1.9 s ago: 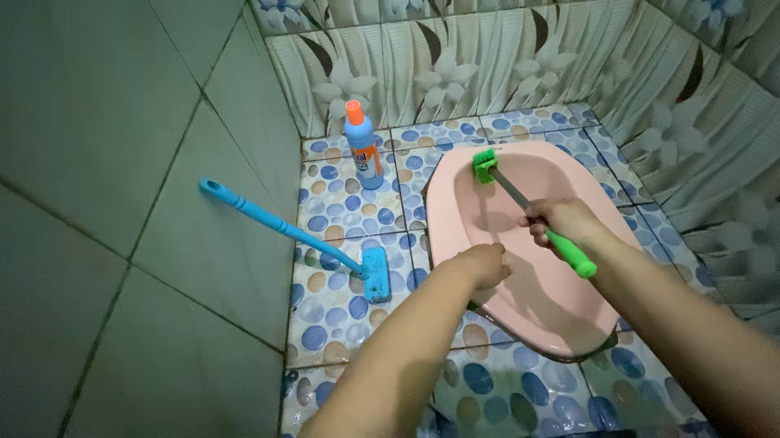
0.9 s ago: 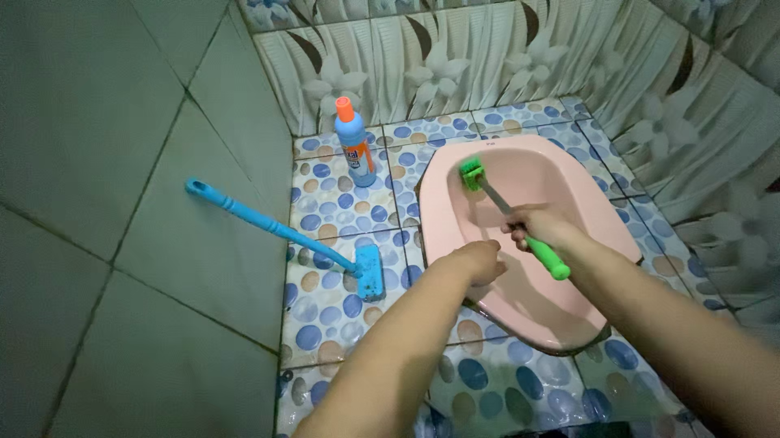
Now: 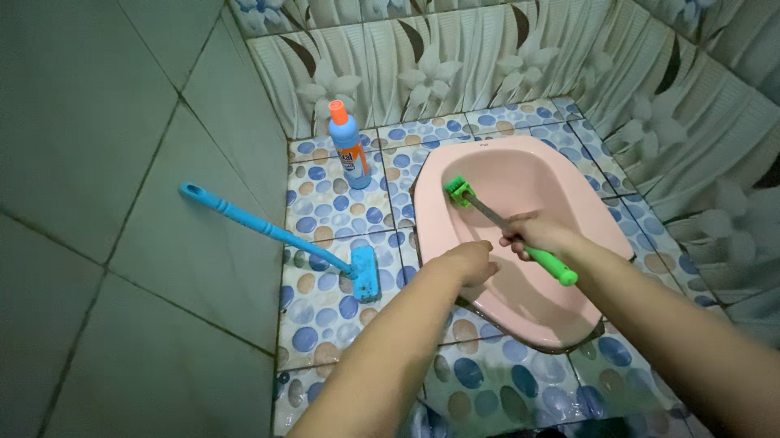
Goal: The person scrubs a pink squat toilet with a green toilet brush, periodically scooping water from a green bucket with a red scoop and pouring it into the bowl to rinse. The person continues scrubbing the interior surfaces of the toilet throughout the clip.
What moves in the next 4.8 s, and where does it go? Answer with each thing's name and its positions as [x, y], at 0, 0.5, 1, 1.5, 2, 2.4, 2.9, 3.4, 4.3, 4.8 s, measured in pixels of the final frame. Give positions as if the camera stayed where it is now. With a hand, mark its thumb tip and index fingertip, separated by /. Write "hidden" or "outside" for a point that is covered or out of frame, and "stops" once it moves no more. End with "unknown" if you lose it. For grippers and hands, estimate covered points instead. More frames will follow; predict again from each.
green toilet brush: [502, 223] [500, 223] [505, 209] [504, 217] [497, 236] [505, 213] [515, 203] [529, 205] [528, 189] [539, 197]
right hand: [507, 229]/[502, 233] [505, 233]/[500, 236] [509, 218]/[503, 218] [510, 226]/[500, 224] [500, 244]/[493, 246] [509, 224]/[501, 221] [521, 208]/[518, 214] [530, 208]/[529, 217] [532, 192]/[530, 202] [546, 198]/[542, 205]

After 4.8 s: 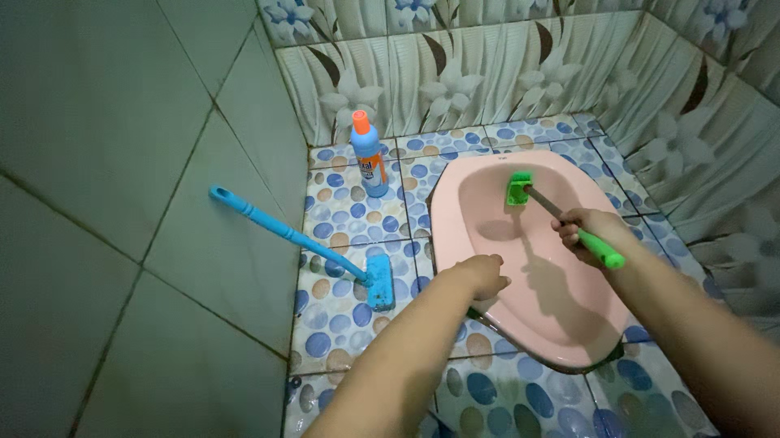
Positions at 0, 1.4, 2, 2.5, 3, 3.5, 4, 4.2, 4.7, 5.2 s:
green toilet brush: [558, 214] [546, 213] [538, 216] [530, 217] [521, 211] [524, 218] [514, 232] [515, 226] [514, 239] [516, 240]
right hand: [565, 215]/[561, 222] [550, 216]/[546, 225] [541, 220]/[540, 230] [532, 223]/[530, 232] [524, 219]/[521, 225] [523, 224]/[523, 234] [517, 239]/[515, 245] [517, 232]/[517, 240] [516, 244]/[514, 250] [519, 250]/[513, 245]

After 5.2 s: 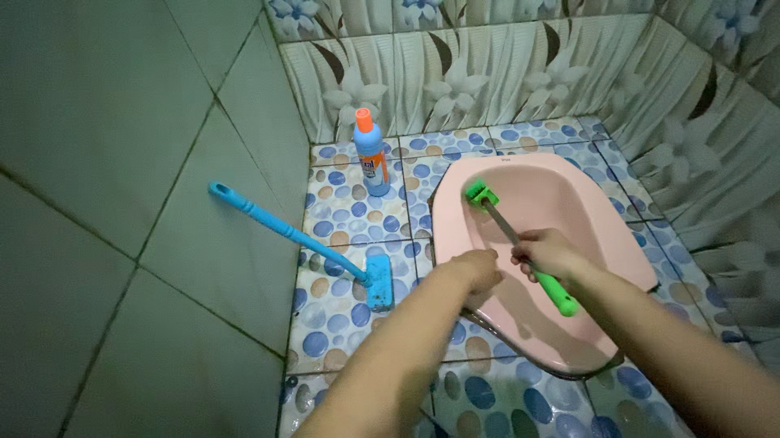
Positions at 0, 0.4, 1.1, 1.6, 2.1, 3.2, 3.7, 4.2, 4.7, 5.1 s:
green toilet brush: [516, 240] [512, 231] [527, 222] [536, 211] [534, 225] [540, 251] [552, 271] [546, 277] [540, 284] [554, 304]
left hand: [501, 279]/[489, 261] [510, 249]/[484, 200] [510, 248]/[499, 230] [528, 253]/[513, 242] [515, 252]/[513, 236] [507, 252]/[502, 239] [514, 249]/[503, 236] [526, 252]/[513, 245] [528, 254]/[515, 247] [530, 258]/[518, 246]
right hand: [518, 249]/[512, 245] [508, 238]/[509, 247] [532, 229]/[527, 230] [542, 216]/[541, 228] [537, 230]/[533, 234] [542, 265]/[534, 256] [561, 289]/[559, 282] [564, 299]/[567, 293] [563, 309]/[559, 304] [592, 335]/[586, 331]

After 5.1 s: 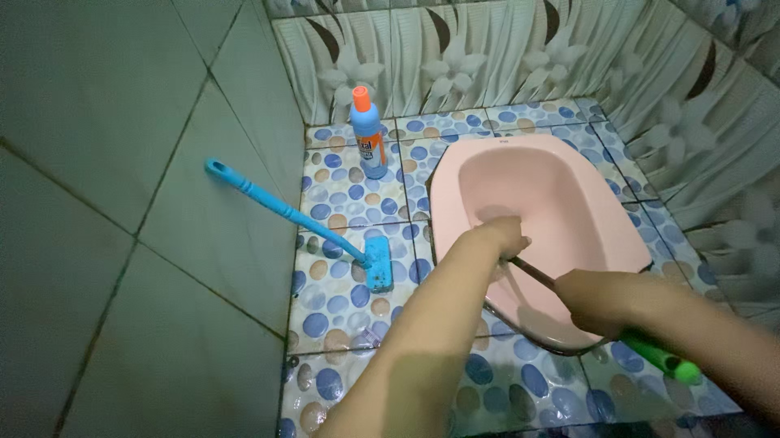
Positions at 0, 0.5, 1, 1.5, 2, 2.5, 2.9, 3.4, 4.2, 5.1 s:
green toilet brush: [551, 283] [565, 290] [567, 268] [576, 279] [580, 239] [562, 196] [540, 204] [538, 207] [532, 204] [524, 202]
left hand: [527, 240]/[515, 228] [530, 248]/[518, 241] [534, 251]/[524, 250] [536, 250]/[529, 244] [536, 244]/[524, 235] [530, 243]/[522, 231] [523, 244]/[510, 232] [514, 239]/[507, 229] [516, 242]/[505, 225] [513, 240]/[502, 223]
right hand: [588, 312]/[582, 309] [604, 323]/[600, 320] [593, 297]/[587, 293] [610, 321]/[603, 311] [594, 255]/[591, 254] [566, 200]/[568, 211] [542, 205]/[542, 213] [540, 210]/[542, 218] [530, 209]/[531, 216] [529, 212]/[528, 218]

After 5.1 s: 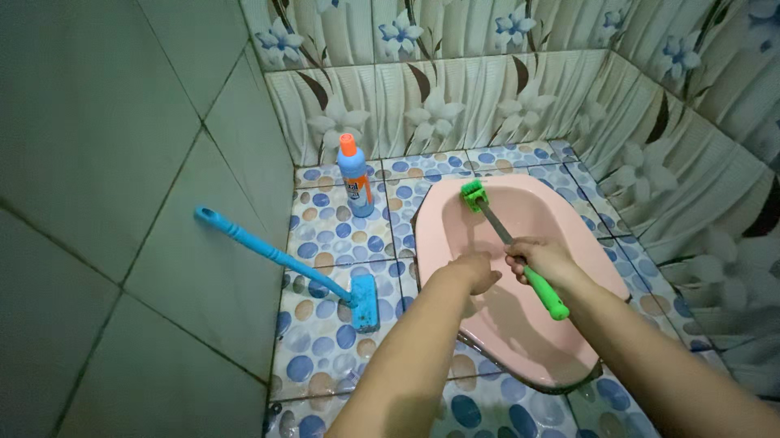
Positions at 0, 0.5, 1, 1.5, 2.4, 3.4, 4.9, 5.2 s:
green toilet brush: [507, 240] [508, 232] [508, 246] [504, 253] [496, 244] [502, 270] [528, 274] [534, 284]
right hand: [512, 249]/[511, 255] [510, 241]/[512, 248] [509, 252]/[507, 257] [502, 260]/[500, 265] [500, 256]/[498, 263] [502, 281]/[497, 284] [533, 289]/[526, 287] [540, 302]/[532, 291]

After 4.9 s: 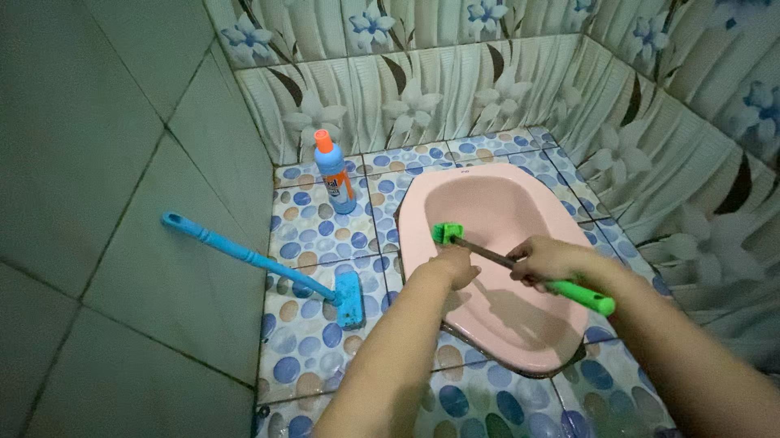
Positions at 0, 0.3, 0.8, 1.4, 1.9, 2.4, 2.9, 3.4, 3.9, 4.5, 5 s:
green toilet brush: [508, 263] [514, 272] [517, 285] [495, 290] [492, 288] [499, 281] [503, 287] [504, 291] [509, 282] [520, 277] [527, 273]
right hand: [514, 277]/[507, 275] [521, 289]/[513, 280] [529, 303]/[526, 295] [524, 316]/[524, 313] [523, 323]/[522, 318] [526, 317]/[525, 313] [531, 320]/[530, 315] [539, 328]/[535, 322] [539, 320]/[534, 314] [545, 313]/[540, 306] [549, 314]/[545, 308]

